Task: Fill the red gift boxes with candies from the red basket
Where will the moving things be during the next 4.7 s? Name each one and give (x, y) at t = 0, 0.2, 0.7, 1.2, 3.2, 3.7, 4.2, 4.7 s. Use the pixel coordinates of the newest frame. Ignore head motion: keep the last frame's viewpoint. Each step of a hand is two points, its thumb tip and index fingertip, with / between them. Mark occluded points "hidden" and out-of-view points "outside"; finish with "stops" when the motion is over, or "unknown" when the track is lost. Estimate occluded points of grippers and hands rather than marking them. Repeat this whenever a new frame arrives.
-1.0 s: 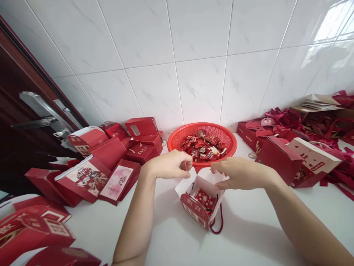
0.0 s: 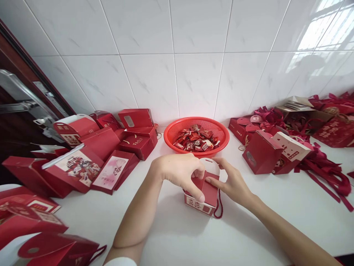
red gift box with white characters and cord handles: (202, 192) (202, 193) (199, 194) (207, 193) hidden hidden hidden (306, 169)
red gift box with round gold emblem and cord handles: (53, 251) (53, 251) (53, 251) (53, 251) (53, 251) (53, 251) (138, 211) (192, 186)
left hand: (204, 203)/(197, 186) (202, 201)/(197, 183) (198, 185)/(199, 172) (210, 187)/(204, 176) (163, 177)/(170, 170) unknown
right hand: (207, 177)/(210, 162) (210, 177)/(209, 165) (209, 189)/(203, 182) (222, 172)/(221, 161) unknown

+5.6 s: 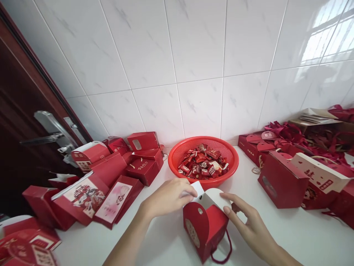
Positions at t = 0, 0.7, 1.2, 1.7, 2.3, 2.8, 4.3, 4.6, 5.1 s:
handful of red-wrapped candies: hidden hidden hidden hidden hidden hidden (216, 162) (216, 158) (211, 156)
left hand: (195, 198)/(198, 201) (190, 168)/(194, 161) (199, 157)/(198, 154) (198, 146)/(198, 146) (212, 174)/(215, 158) (201, 161)/(205, 160) (211, 166)/(214, 164) (209, 175)/(218, 171) (205, 171)/(206, 169)
right hand: (225, 207)/(219, 198) (235, 203)/(227, 191) (233, 203)/(227, 192) (233, 200)/(228, 191) (240, 197)/(233, 191) (239, 198)/(232, 193) (227, 165)/(222, 164) (219, 157)/(217, 154) (212, 155)/(212, 152)

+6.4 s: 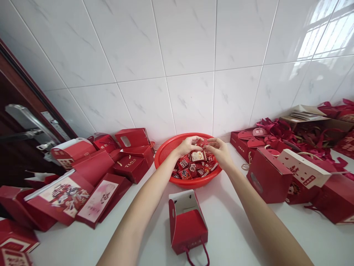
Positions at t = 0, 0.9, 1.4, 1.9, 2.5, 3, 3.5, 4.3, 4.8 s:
handful of red-wrapped candies: (202, 143) (203, 144) (209, 150) (210, 150) (203, 143) (199, 145) (201, 148) (205, 146) (208, 139)
left hand: (204, 151)/(204, 143) (203, 149)/(204, 144) (198, 158)/(200, 156) (199, 167)/(205, 166) (209, 148)/(205, 144) (200, 139)/(209, 139) (200, 134)/(207, 139) (208, 140)/(209, 138) (208, 142)/(208, 140)

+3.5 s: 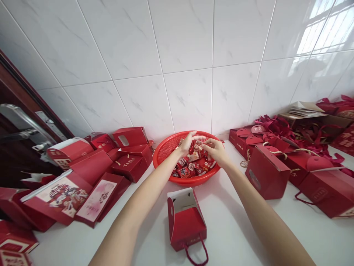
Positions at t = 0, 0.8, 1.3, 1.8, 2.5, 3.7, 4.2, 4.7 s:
handful of red-wrapped candies: (199, 146) (203, 144) (206, 137) (215, 140) (215, 139) (209, 139) (206, 146) (183, 158)
left hand: (198, 132)/(206, 137) (206, 138)/(208, 136) (207, 140)/(206, 138) (208, 159)/(209, 155) (202, 168)/(207, 165) (201, 138)/(200, 139) (189, 137)/(187, 140) (181, 154)/(182, 155)
right hand: (199, 144)/(204, 147) (199, 144)/(202, 147) (203, 137)/(206, 141) (213, 133)/(215, 138) (212, 135)/(215, 138) (205, 138)/(208, 140) (199, 139)/(201, 143) (177, 166)/(184, 164)

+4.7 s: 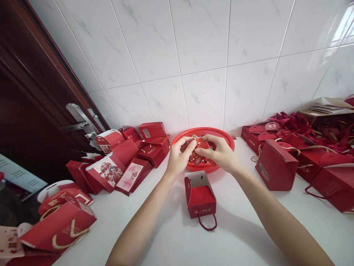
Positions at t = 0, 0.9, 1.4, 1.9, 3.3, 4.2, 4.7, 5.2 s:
red gift box with round gold emblem and cord handles: (200, 196) (205, 193) (209, 196) (209, 194) (203, 187) (206, 194) (208, 195) (209, 196)
handful of red-wrapped candies: (198, 145) (195, 164) (205, 179) (205, 181) (200, 181) hidden hidden hidden
left hand: (197, 140)/(197, 142) (194, 179)/(197, 174) (201, 197)/(206, 174) (200, 197)/(204, 169) (196, 191)/(198, 167) (199, 193)/(199, 183) (205, 194)/(206, 184) (211, 199)/(206, 186)
right hand: (194, 148)/(199, 148) (197, 163)/(196, 162) (203, 170)/(203, 172) (195, 162)/(196, 165) (210, 189)/(219, 180) (211, 181)/(199, 171) (212, 190)/(207, 183) (219, 181)/(220, 178)

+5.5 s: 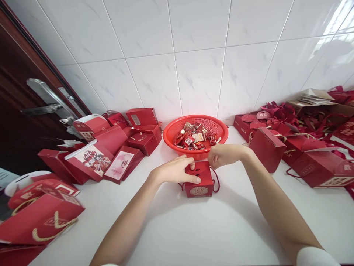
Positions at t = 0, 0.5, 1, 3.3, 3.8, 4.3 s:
red gift box with round gold emblem and cord handles: (199, 180) (196, 182) (202, 173) (241, 109) (243, 110) (244, 111)
left hand: (201, 183)/(191, 173) (199, 181)/(186, 177) (195, 151)/(202, 141) unknown
right hand: (215, 168)/(217, 172) (210, 171)/(208, 168) (201, 153)/(209, 157) (236, 106)/(242, 105) (240, 107)/(245, 105) (237, 96)/(242, 92)

